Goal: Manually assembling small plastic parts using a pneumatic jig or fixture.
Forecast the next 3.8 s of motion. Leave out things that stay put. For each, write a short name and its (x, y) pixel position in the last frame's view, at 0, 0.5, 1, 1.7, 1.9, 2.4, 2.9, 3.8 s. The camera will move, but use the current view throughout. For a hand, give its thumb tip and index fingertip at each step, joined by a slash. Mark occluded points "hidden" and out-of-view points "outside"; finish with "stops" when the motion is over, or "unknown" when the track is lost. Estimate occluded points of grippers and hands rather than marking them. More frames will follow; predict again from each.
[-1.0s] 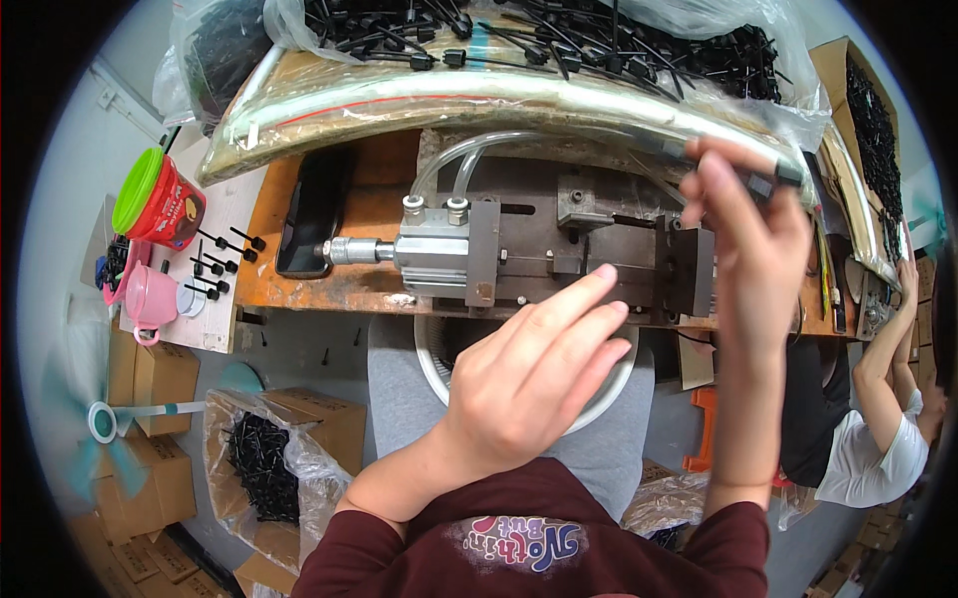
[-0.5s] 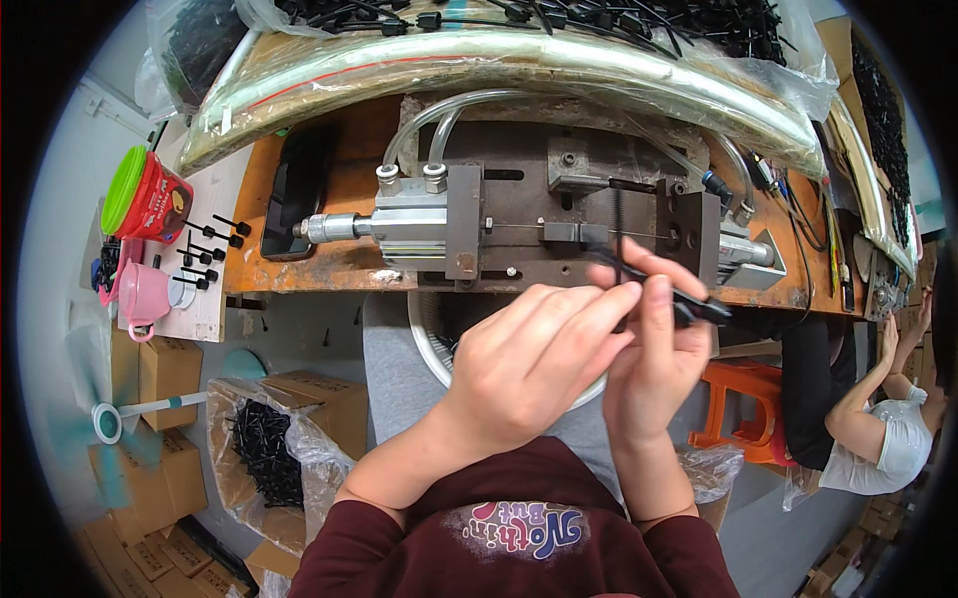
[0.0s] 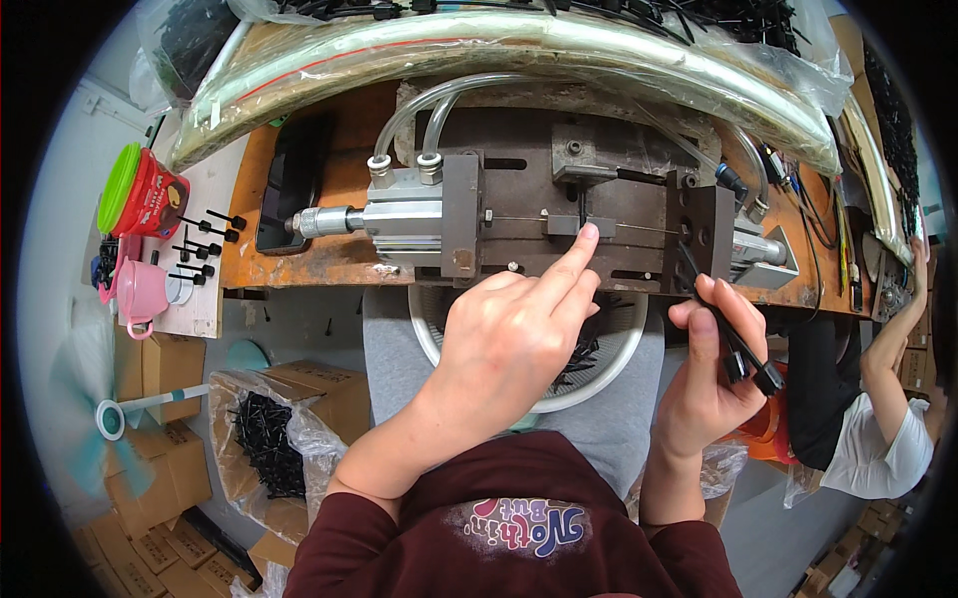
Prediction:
bunch of black plastic stems: (733, 335) (689, 323) (706, 317) (604, 235) (585, 220) (573, 251) hidden hidden
black plastic stem with cap: (582, 221) (580, 254) hidden hidden hidden hidden hidden hidden
black plastic stem with cap: hidden (648, 375) (583, 224) (581, 272) hidden hidden hidden hidden
bunch of black plastic stems: hidden hidden hidden hidden hidden hidden outside (726, 98)
left hand: (580, 313)/(580, 285) (621, 428)/(648, 368) (574, 320)/(579, 290) (556, 377)/(563, 349) (545, 417)/(547, 384) (543, 416)/(546, 387) (543, 419)/(556, 392) (543, 312)/(531, 213)
right hand: (692, 314)/(708, 290) (648, 331)/(660, 296) (643, 344)/(715, 281) (606, 322)/(612, 295) (594, 316)/(590, 291) (619, 200)/(637, 150) (605, 11)/outside (704, 95)/(682, 66)

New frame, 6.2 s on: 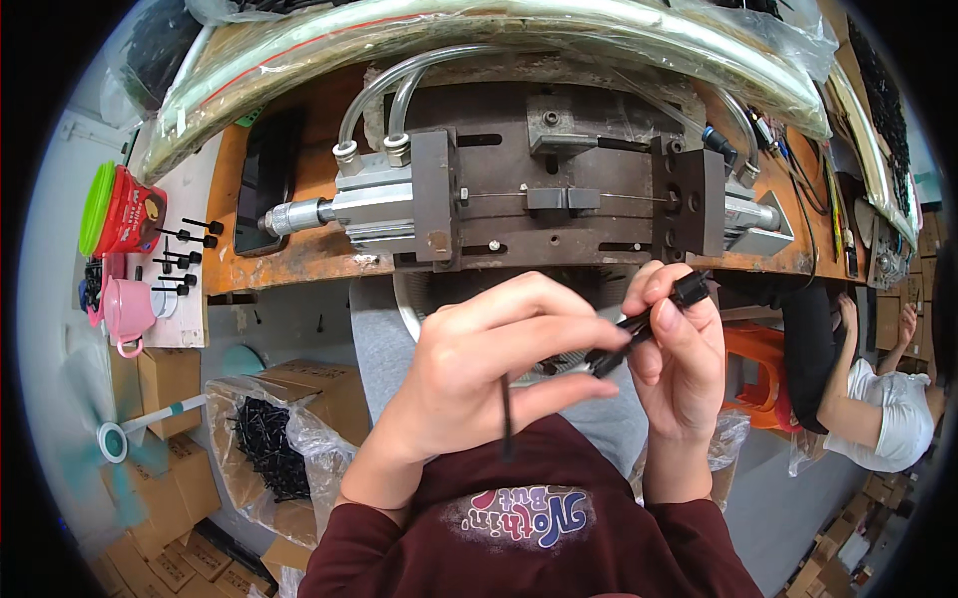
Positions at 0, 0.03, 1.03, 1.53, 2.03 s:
bunch of black plastic stems: (659, 311) (658, 309) (723, 288) (664, 285) (746, 284)
black plastic stem with cap: (506, 411) (488, 416) (600, 327) (545, 408) (593, 330)
black plastic stem with cap: (611, 356) (601, 364) (564, 191) hidden hidden
black plastic stem with cap: hidden hidden hidden (588, 266) (563, 191)
left hand: (598, 394)/(616, 333) (594, 405)/(611, 345) (570, 285)/(563, 252) (586, 339)/(595, 299) (563, 290)/(566, 258)
right hand: (668, 304)/(658, 286) (671, 301)/(660, 283) (697, 298)/(747, 297) (643, 300)/(663, 270) (730, 375)/(767, 270)

